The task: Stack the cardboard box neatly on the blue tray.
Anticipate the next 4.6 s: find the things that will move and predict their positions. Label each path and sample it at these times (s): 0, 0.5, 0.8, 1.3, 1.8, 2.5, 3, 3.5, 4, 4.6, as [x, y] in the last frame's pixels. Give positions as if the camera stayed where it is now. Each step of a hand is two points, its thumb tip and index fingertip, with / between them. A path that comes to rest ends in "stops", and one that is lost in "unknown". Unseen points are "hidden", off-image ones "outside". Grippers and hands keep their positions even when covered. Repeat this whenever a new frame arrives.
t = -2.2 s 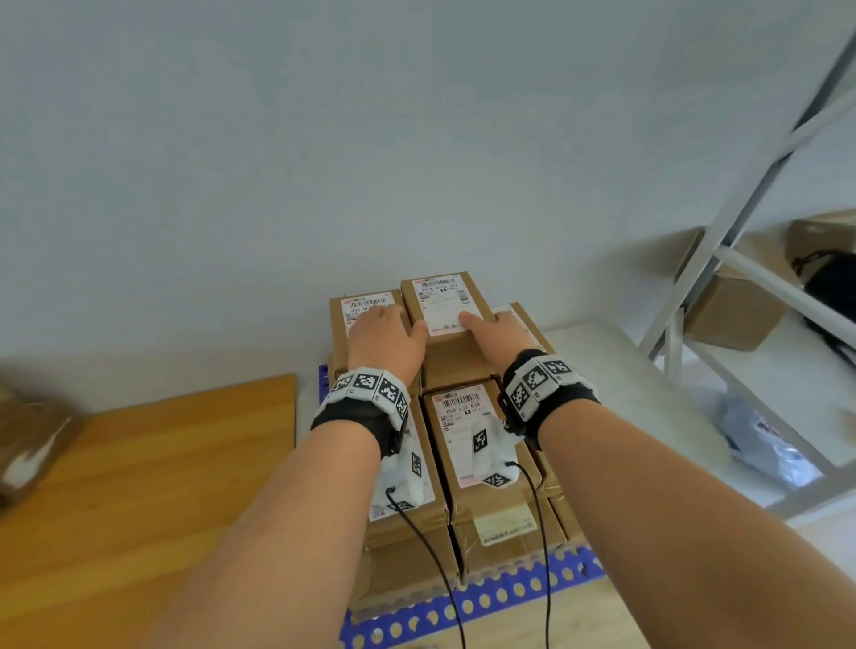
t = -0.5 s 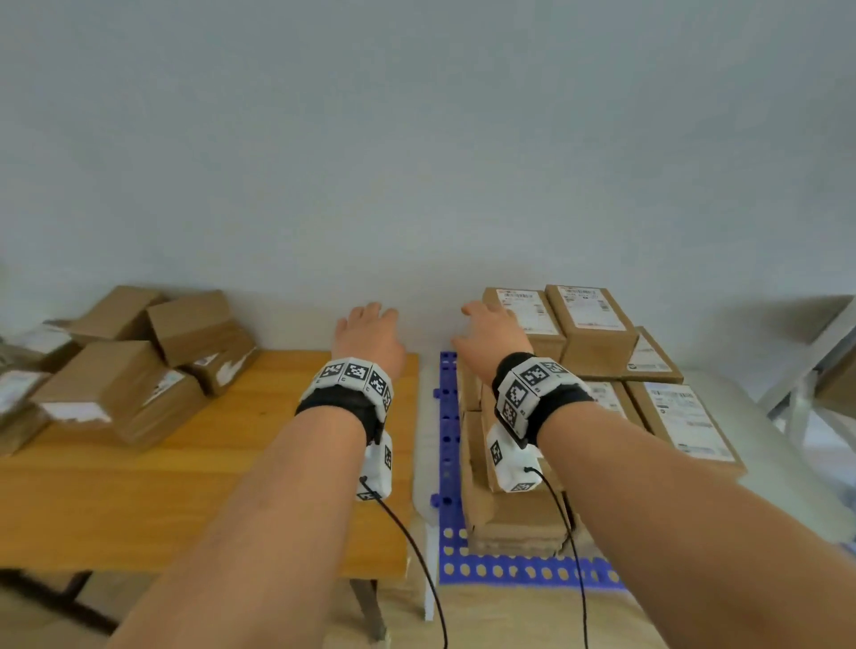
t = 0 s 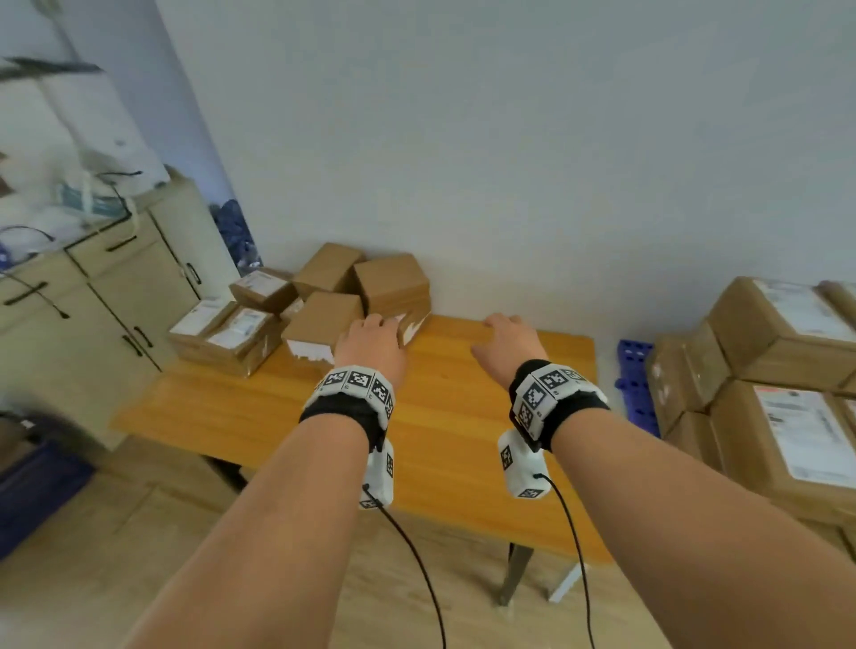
cardboard box with torn side label: [324, 325] [324, 325] [324, 325] [326, 328] [354, 361] [423, 412] [468, 412] [476, 433] [476, 457] [510, 462]
left hand: [393, 342]/[394, 321] [294, 364]/[292, 347] [288, 339]/[279, 329] [281, 336]/[290, 337] [313, 358]/[316, 385] [393, 415]/[399, 414] [452, 427]/[435, 416] [449, 419]/[431, 399] [456, 435]/[440, 437] [485, 460]/[477, 475]
right hand: [477, 346]/[484, 321] [360, 352]/[372, 338] [332, 328]/[355, 322] [329, 327]/[345, 325] [363, 370]/[374, 378] [435, 416]/[439, 420] [503, 424]/[497, 414] [505, 437]/[502, 413] [495, 420]/[509, 407] [524, 462]/[528, 477]

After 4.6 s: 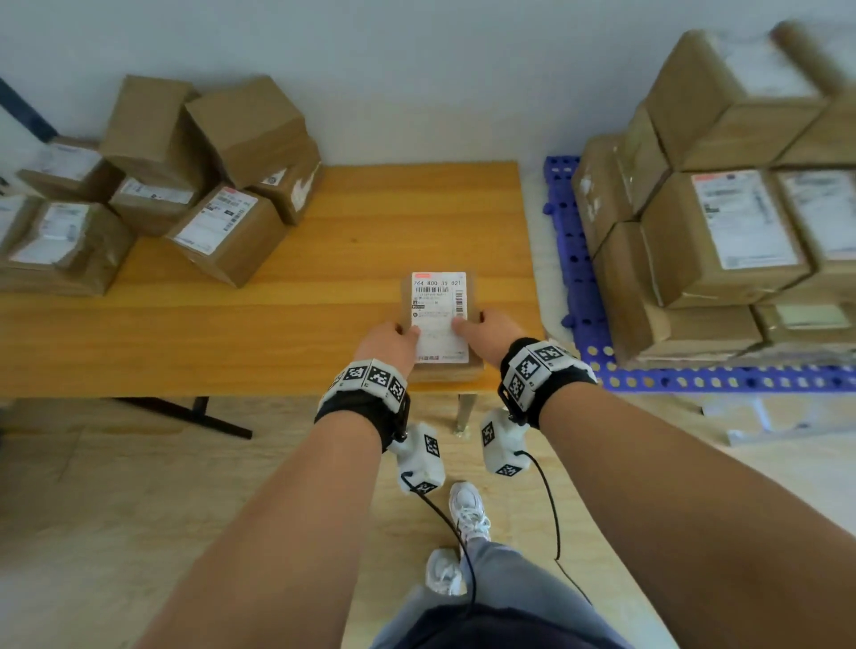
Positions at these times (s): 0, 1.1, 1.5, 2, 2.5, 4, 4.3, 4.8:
cardboard box with torn side label: [440, 320] outside outside outside outside outside outside hidden
left hand: [411, 324]/[406, 342] outside outside outside outside [840, 127]/[805, 108] [622, 198]/[595, 167] [250, 287]/[245, 266]
right hand: [453, 317]/[461, 331] outside outside outside outside outside [731, 180]/[722, 137] [400, 245]/[407, 202]

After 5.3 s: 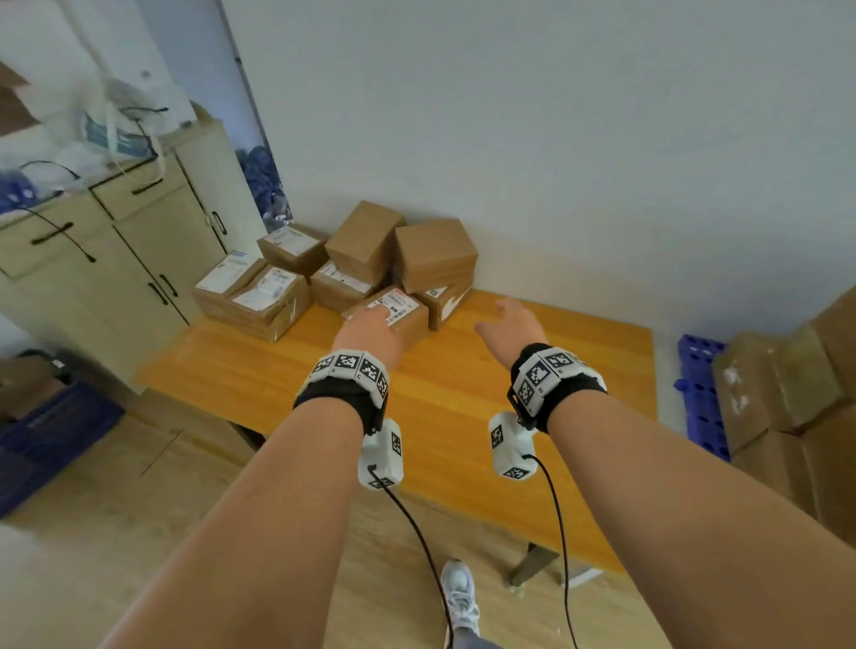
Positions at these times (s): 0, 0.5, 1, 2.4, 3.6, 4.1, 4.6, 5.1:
wide cardboard box with white label: [436, 253] [436, 248] [439, 255] [515, 406] [616, 406] outside outside outside
left hand: [390, 325]/[385, 310] [409, 256]/[402, 253] [411, 265]/[406, 262] [462, 407]/[477, 406] [590, 383]/[577, 387] outside/[839, 396] outside outside
right hand: [482, 324]/[496, 300] [465, 251]/[477, 242] [462, 246]/[469, 253] [556, 430]/[559, 425] [644, 408]/[670, 420] outside outside outside

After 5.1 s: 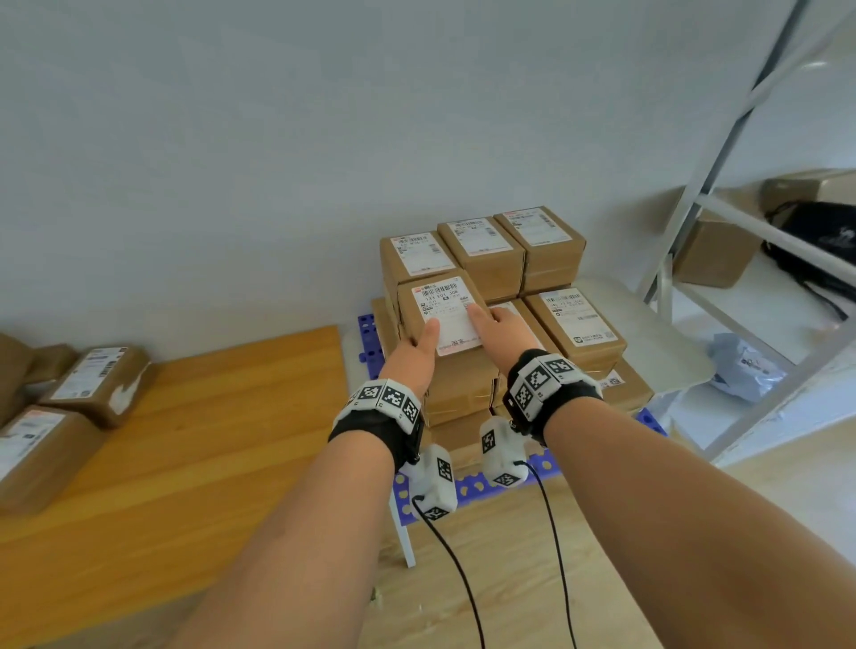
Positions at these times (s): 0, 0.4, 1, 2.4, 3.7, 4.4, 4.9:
cardboard box with red-marked label: [40, 456] [40, 456] [40, 456] [39, 452] [106, 447] [186, 323] [374, 249]
left hand: [438, 311]/[436, 340] [435, 314]/[428, 340] [407, 300]/[387, 310] outside [25, 470]/[32, 470] [71, 355]/[89, 351] [288, 272]/[294, 274]
right hand: [467, 300]/[475, 316] [467, 299]/[472, 315] [456, 288]/[476, 273] [36, 444]/[53, 428] [54, 448]/[91, 451] [127, 345]/[183, 346] [341, 276]/[391, 279]

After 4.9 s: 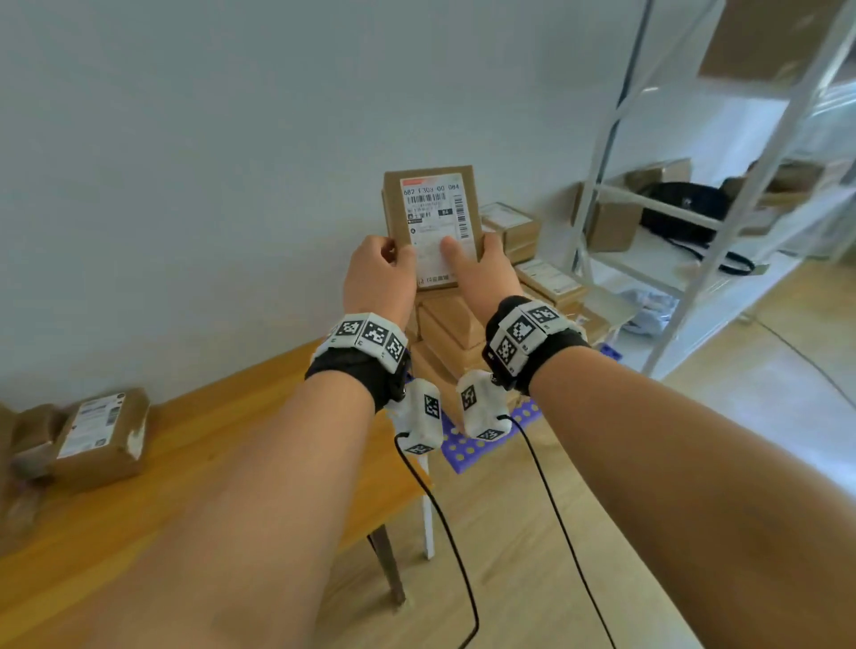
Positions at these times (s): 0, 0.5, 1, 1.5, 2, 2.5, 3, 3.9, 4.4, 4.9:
cardboard box with red-marked label: [435, 226] [576, 207] [535, 254] [522, 262] stops
left hand: [402, 240]/[396, 246] [541, 225]/[532, 228] [518, 265]/[504, 275] [502, 269]/[481, 269] [501, 274]/[473, 275] [500, 274]/[474, 272] [481, 264]/[458, 264] [146, 505]/[112, 502] [64, 495]/[39, 497] [52, 463]/[23, 465]
right hand: [443, 237]/[462, 241] [581, 216]/[583, 216] [549, 254]/[547, 258] [534, 258]/[542, 261] [534, 254]/[538, 260] [532, 257]/[540, 257] [516, 244]/[510, 227] [259, 422]/[253, 393] [163, 433]/[164, 412] [105, 425]/[127, 408]

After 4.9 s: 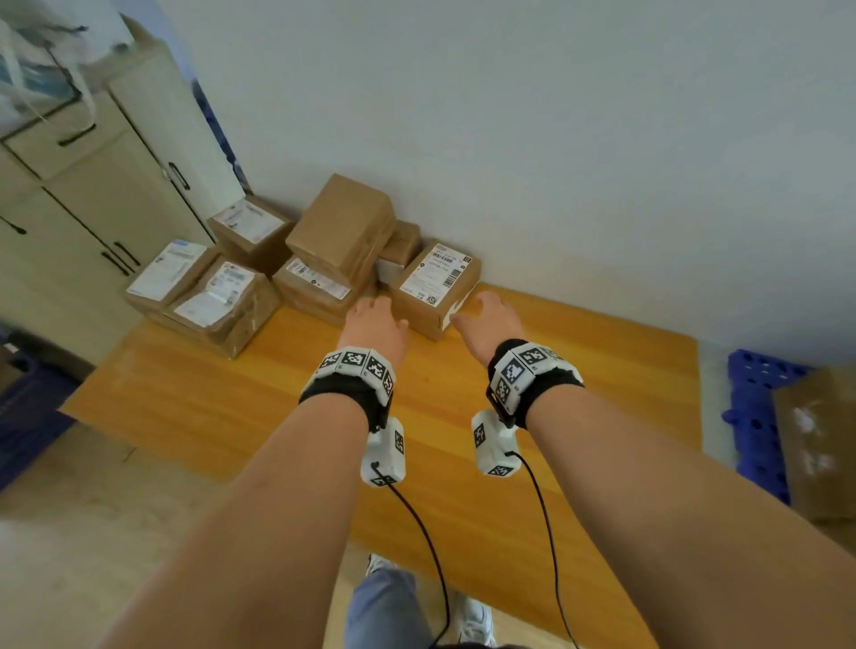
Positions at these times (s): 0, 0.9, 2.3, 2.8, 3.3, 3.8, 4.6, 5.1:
small cardboard box with barcode label: [436, 286] [456, 294] outside outside hidden outside outside outside
left hand: [400, 316]/[383, 295] [431, 305]/[424, 307] outside outside unknown
right hand: [453, 311]/[474, 299] [463, 301]/[470, 315] outside outside unknown

